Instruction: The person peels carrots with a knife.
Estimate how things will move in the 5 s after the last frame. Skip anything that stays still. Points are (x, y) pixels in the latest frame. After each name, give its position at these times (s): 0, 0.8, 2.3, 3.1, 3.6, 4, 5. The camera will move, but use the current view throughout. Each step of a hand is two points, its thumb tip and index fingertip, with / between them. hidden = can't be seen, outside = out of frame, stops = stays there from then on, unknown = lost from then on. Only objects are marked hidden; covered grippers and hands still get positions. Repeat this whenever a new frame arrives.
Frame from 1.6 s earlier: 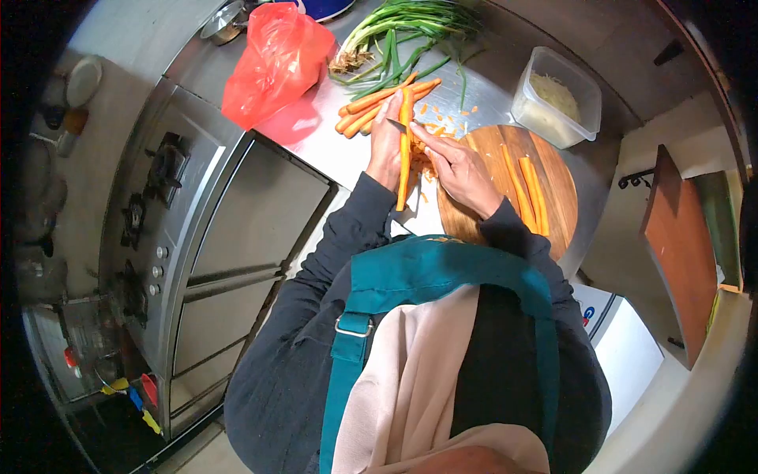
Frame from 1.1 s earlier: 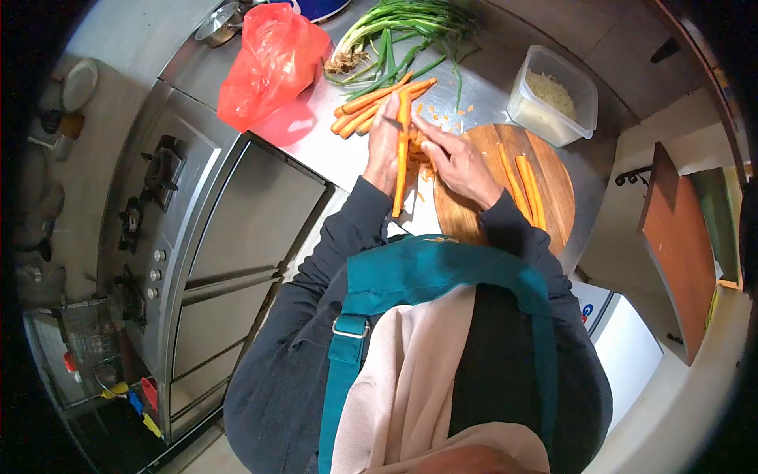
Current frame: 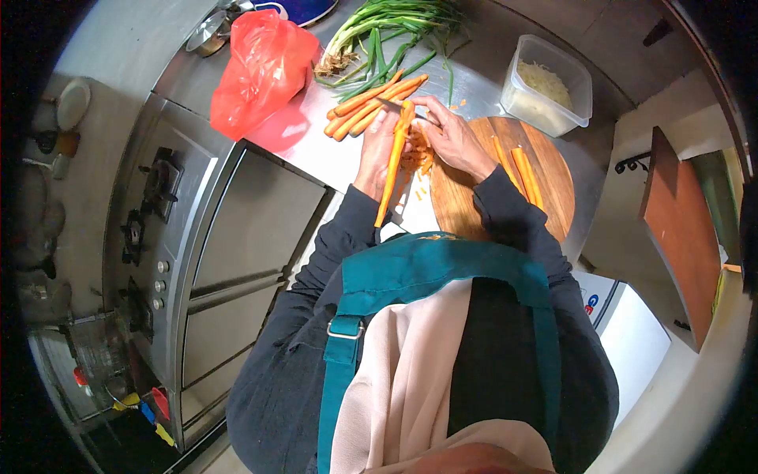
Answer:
long thin carrot: (394, 161) (383, 142) (398, 156) (396, 157) (396, 160) (395, 160) (382, 150)
kitchen knife with black handle: (406, 113) (388, 149) (407, 120) (403, 129) (407, 116) (409, 106) (390, 146)
left hand: (393, 106)/(405, 108) (369, 87)/(386, 96) (391, 100)/(407, 105) (392, 100)/(406, 104) (398, 107)/(409, 110) (393, 106)/(406, 112) (368, 97)/(383, 106)
right hand: (416, 122)/(414, 105) (412, 169)/(396, 143) (414, 131)/(415, 97) (409, 135)/(412, 102) (415, 124)/(419, 105) (417, 117)/(417, 104) (413, 161)/(400, 135)

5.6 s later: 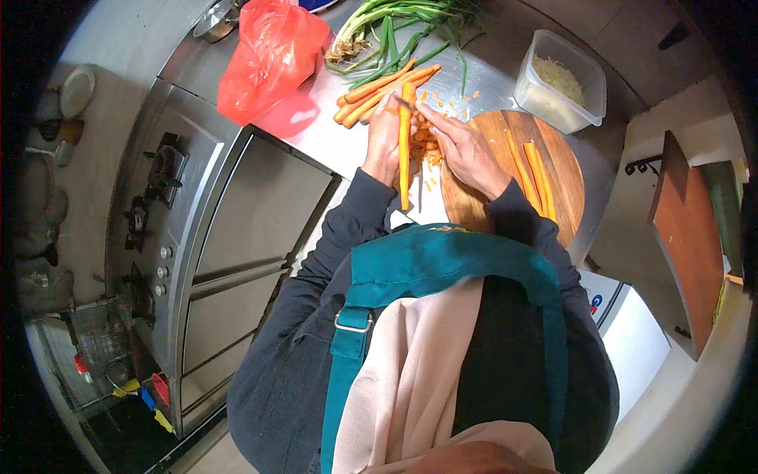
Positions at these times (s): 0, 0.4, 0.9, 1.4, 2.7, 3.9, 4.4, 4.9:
kitchen knife with black handle: (416, 113) (405, 119) (409, 116) (410, 115) (424, 93) (411, 111) (446, 109) (483, 132)
left hand: (394, 88)/(404, 93) (391, 85)/(401, 82) (393, 86)/(405, 86) (395, 87)/(407, 93) (403, 92)/(414, 102) (403, 100)/(413, 104) (401, 85)/(413, 95) (446, 139)/(458, 113)
right hand: (433, 136)/(421, 106) (426, 142)/(412, 113) (429, 135)/(416, 107) (433, 130)/(424, 99) (432, 108)/(429, 88) (425, 122)/(421, 93) (441, 94)/(433, 107) (457, 110)/(468, 128)

